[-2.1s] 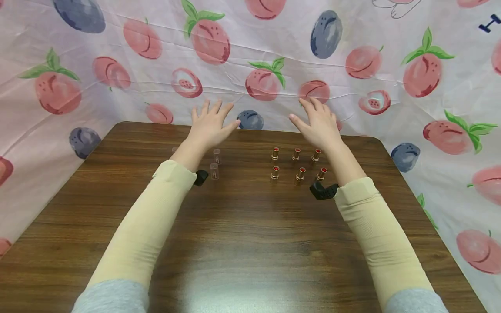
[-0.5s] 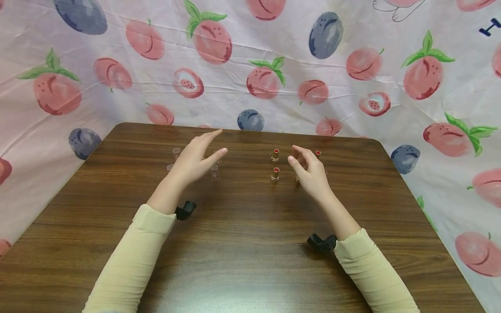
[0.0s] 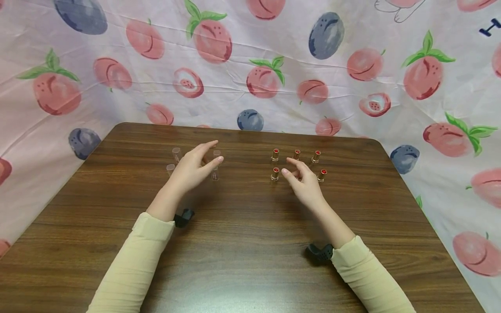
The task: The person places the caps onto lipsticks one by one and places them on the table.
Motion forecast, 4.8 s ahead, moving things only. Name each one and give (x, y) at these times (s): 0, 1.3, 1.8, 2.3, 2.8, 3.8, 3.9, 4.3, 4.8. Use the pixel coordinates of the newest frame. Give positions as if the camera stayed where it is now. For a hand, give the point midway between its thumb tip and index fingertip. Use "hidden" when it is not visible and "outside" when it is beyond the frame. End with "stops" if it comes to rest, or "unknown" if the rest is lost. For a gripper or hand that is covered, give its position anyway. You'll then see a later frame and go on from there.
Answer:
clear plastic lipstick cap: (214, 172) (214, 172) (214, 172) (214, 172) (214, 172) (215, 169) (215, 169) (217, 167) (222, 164)
left hand: (213, 149) (214, 162) (212, 164) (211, 168) (209, 169) (211, 169) (211, 168) (213, 166) (218, 163)
right hand: (276, 164) (268, 175) (266, 176) (265, 176) (264, 177) (262, 177) stops

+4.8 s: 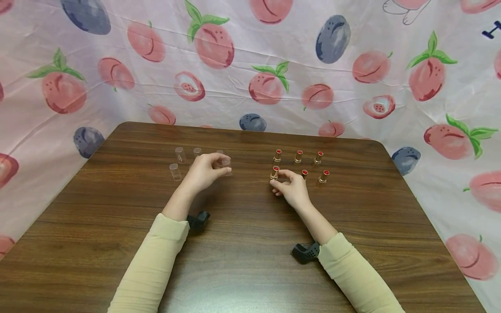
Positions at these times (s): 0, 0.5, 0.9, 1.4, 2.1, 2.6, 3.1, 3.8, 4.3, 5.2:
clear plastic lipstick cap: (226, 166) (233, 164) (241, 161) (248, 162) (259, 164) (263, 167) (265, 171) (268, 174) stops
red lipstick in gold tube: (275, 173) (273, 174) (276, 173) (275, 177) (269, 182) stops
left hand: (222, 164) (229, 162) (236, 161) (244, 161) (255, 164) (259, 168) (262, 171) (263, 173) stops
right hand: (263, 177) (262, 179) (264, 179) (265, 183) (258, 188) (257, 190) (257, 191) (258, 189) stops

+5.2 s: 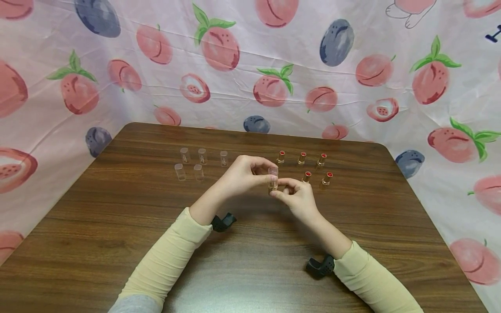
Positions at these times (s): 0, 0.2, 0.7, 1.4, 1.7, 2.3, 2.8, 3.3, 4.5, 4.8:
clear plastic lipstick cap: (273, 177) (274, 178) (275, 178) (274, 178) (273, 176) (272, 175) (265, 170) (253, 166) (232, 166) (228, 166)
red lipstick in gold tube: (273, 184) (274, 184) (275, 184) (275, 184) (274, 183) (272, 181) (265, 177) (255, 173) (232, 172) (229, 172)
left hand: (268, 175) (268, 176) (269, 176) (269, 176) (269, 174) (267, 171) (259, 166) (249, 163) (226, 163) (222, 163)
right hand: (264, 188) (264, 188) (265, 187) (265, 187) (266, 184) (265, 183) (275, 176) (294, 170) (297, 176) (297, 177)

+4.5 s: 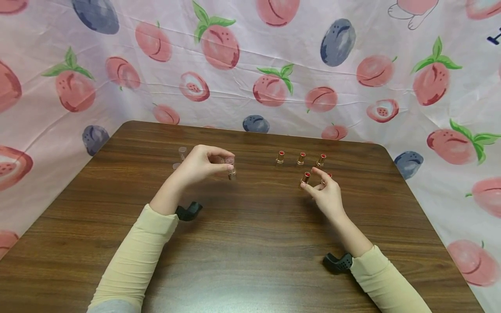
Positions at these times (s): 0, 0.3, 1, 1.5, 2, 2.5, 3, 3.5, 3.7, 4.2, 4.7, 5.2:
clear plastic lipstick cap: (231, 166) (227, 166) (222, 168) stops
red lipstick in gold tube: (232, 172) (228, 172) (223, 173) stops
left hand: (225, 163) (222, 163) (216, 163) (216, 163) (214, 164) (215, 163) (216, 162) (215, 161) (214, 161) (211, 158) (204, 156) (199, 159)
right hand: (297, 176) (296, 178) (293, 182) (293, 183) stops

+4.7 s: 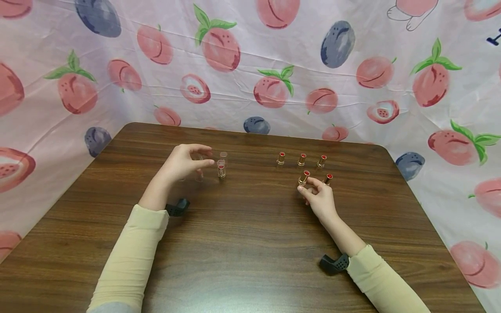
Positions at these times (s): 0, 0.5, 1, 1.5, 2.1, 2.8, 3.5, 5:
clear plastic lipstick cap: (199, 174) (199, 174) (199, 174) (199, 174) (199, 173) (200, 173) (201, 171) (235, 152)
red lipstick in gold tube: (304, 178) (305, 181) (305, 186) (304, 190) (302, 191) (299, 190) (296, 187) (279, 176)
left hand: (205, 157) (200, 160) (197, 164) (195, 166) (193, 170) (193, 172) (196, 166) (231, 146)
right hand: (290, 183) (291, 186) (291, 190) (291, 195) (288, 197) (285, 195) (282, 193) (267, 182)

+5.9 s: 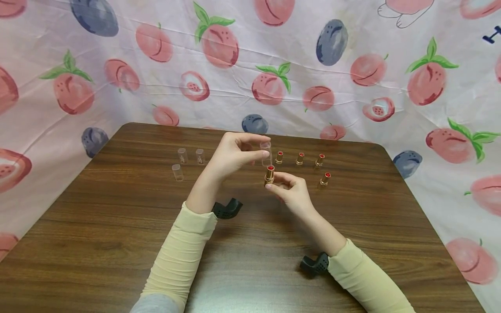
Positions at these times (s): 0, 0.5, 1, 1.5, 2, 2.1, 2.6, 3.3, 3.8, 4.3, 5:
clear plastic lipstick cap: (266, 153) (270, 153) (271, 158) (273, 162) (270, 165) (269, 166) (264, 165) (243, 164) (229, 167) (216, 168) (204, 163)
red lipstick in gold tube: (269, 175) (269, 171) (271, 171) (272, 171) (269, 174) (268, 174) (264, 173) (243, 170) (229, 173) (217, 173) (205, 168)
left hand: (260, 148) (264, 149) (267, 154) (268, 159) (263, 162) (263, 163) (259, 162) (238, 160) (223, 164) (210, 166) (197, 161)
right hand: (258, 179) (257, 175) (259, 175) (262, 174) (259, 176) (258, 177) (255, 176) (265, 176) (284, 182) (299, 186) (315, 186)

